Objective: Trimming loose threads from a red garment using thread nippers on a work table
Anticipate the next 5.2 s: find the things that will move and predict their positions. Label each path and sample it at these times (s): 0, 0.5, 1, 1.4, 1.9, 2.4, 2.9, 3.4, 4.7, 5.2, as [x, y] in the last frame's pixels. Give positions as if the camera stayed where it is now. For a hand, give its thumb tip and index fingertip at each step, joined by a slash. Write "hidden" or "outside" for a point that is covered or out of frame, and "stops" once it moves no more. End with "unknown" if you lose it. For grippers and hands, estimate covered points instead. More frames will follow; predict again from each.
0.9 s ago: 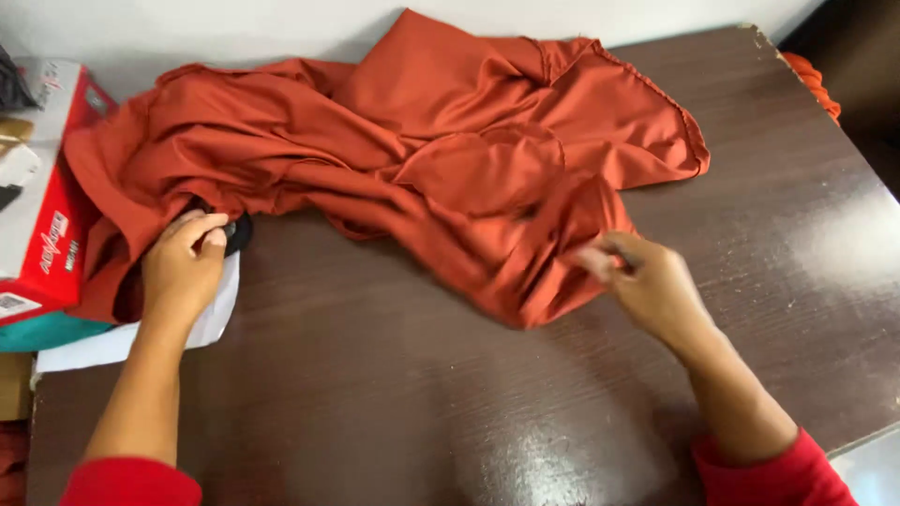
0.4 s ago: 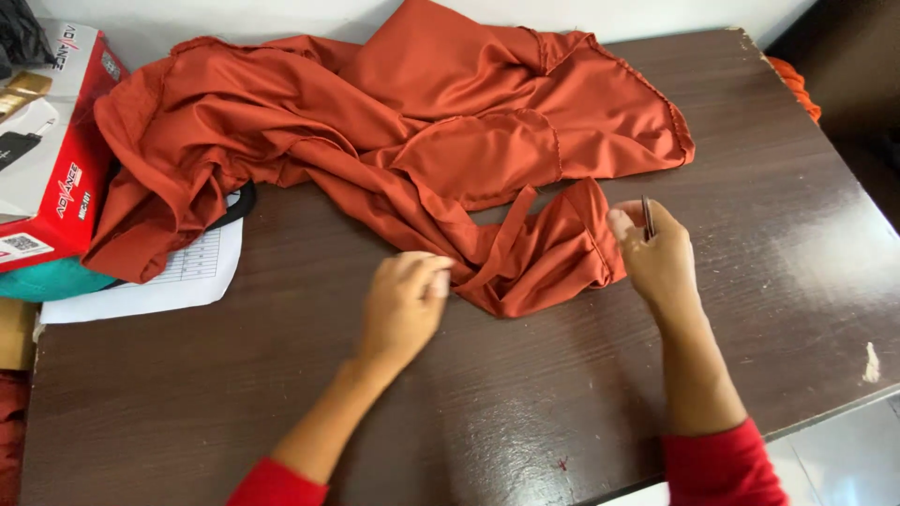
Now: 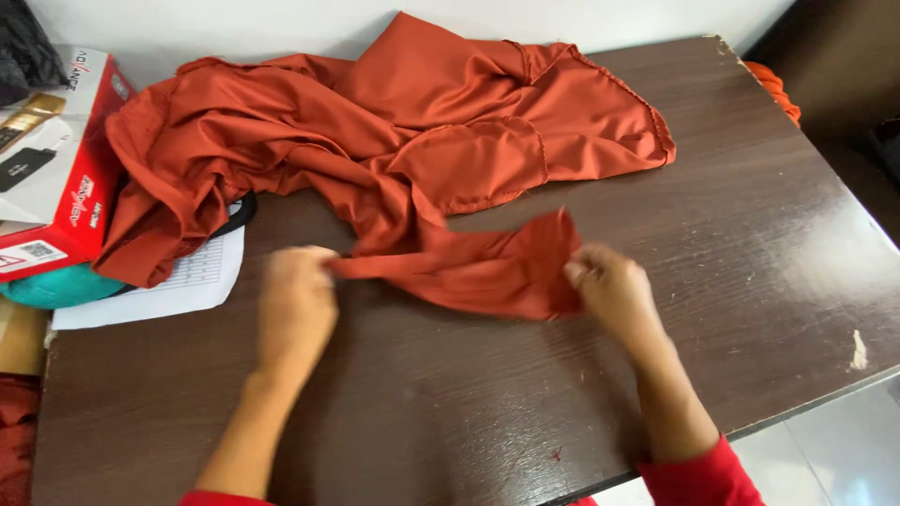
rust-red garment: [380, 148] [367, 169] [371, 156] [367, 156] [383, 204] [384, 207] [387, 212] [386, 216] stops
metal thread nippers: [592, 270] [567, 331] [586, 204] [602, 164] [610, 240] [556, 277] [498, 318] hidden [549, 313] [544, 310]
left hand: [329, 275]/[335, 256] [444, 417]/[428, 378] [302, 316]/[328, 303] [450, 207]/[463, 189] [427, 320]/[438, 307] [496, 311]/[493, 310] [482, 298]/[474, 301] [534, 380]/[519, 399] [520, 305]/[519, 301] [520, 304]/[521, 300]
right hand: [565, 274]/[573, 266] [532, 343]/[542, 360] [577, 216]/[574, 208] [597, 170]/[598, 170] [596, 254]/[598, 242] [530, 272]/[518, 274] [509, 328]/[506, 326] [545, 280]/[532, 261] [555, 321]/[548, 315] [550, 315]/[546, 313]

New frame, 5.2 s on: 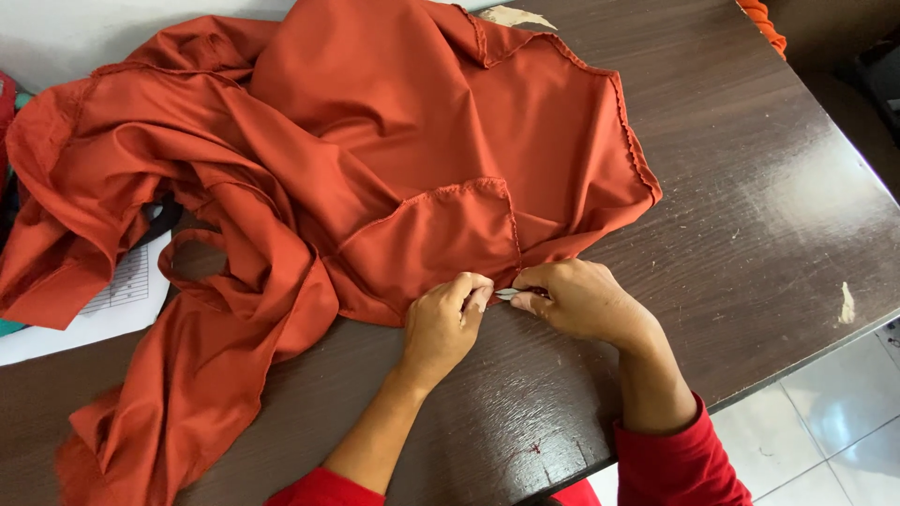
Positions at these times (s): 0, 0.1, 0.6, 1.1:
metal thread nippers: [515, 294] [514, 294] [529, 279] [443, 298]
left hand: [488, 291]/[489, 287] [487, 291]/[489, 287] [472, 340]/[477, 339] [201, 462]/[215, 453]
right hand: [521, 300]/[517, 297] [521, 300]/[516, 297] [528, 290]/[524, 291] [417, 322]/[417, 321]

